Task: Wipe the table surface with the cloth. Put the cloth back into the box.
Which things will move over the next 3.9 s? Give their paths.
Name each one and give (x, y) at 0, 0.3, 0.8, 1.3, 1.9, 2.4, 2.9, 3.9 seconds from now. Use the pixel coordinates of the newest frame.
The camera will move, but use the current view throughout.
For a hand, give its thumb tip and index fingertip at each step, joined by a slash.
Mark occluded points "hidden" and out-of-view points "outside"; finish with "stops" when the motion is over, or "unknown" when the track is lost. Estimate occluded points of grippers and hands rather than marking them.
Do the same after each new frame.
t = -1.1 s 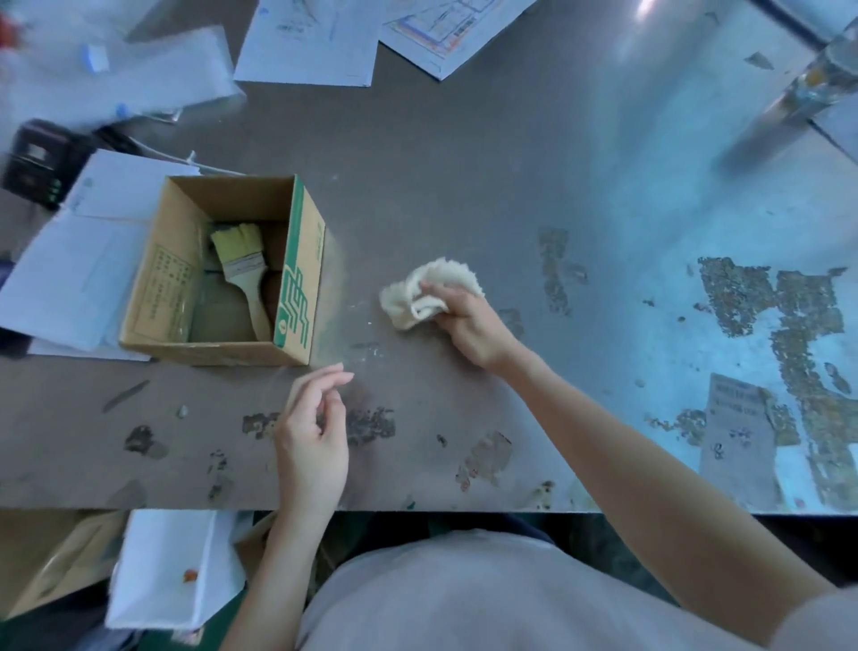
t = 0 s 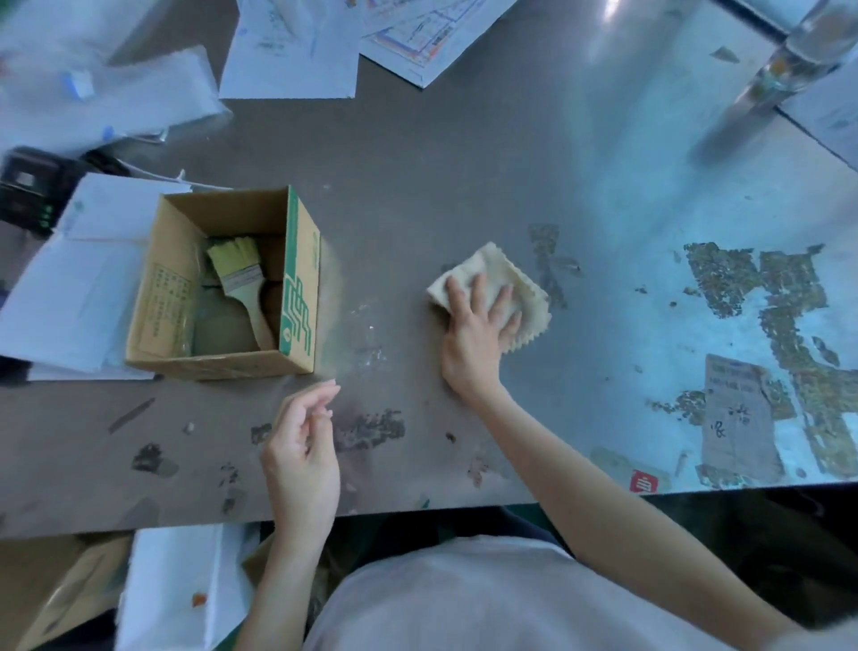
cream cloth with zigzag edges: (492, 293) (356, 333) (567, 321) (594, 345) (385, 365) (632, 287) (540, 241) (412, 307)
open cardboard box with green print: (228, 283) (228, 283) (228, 283) (228, 283) (223, 288) (260, 277) (282, 283) (264, 286)
left hand: (318, 408)/(336, 388) (251, 442)/(266, 413) (331, 409)/(355, 386) (335, 400)/(357, 383) (267, 375)/(263, 345) (312, 362)/(309, 329) (334, 378)/(334, 336) (240, 370)/(250, 338)
right hand: (472, 340)/(456, 278) (372, 378)/(320, 371) (582, 369)/(537, 348) (561, 399)/(561, 329) (427, 412)/(367, 402) (625, 344)/(592, 295) (532, 290)/(501, 250) (433, 334)/(423, 293)

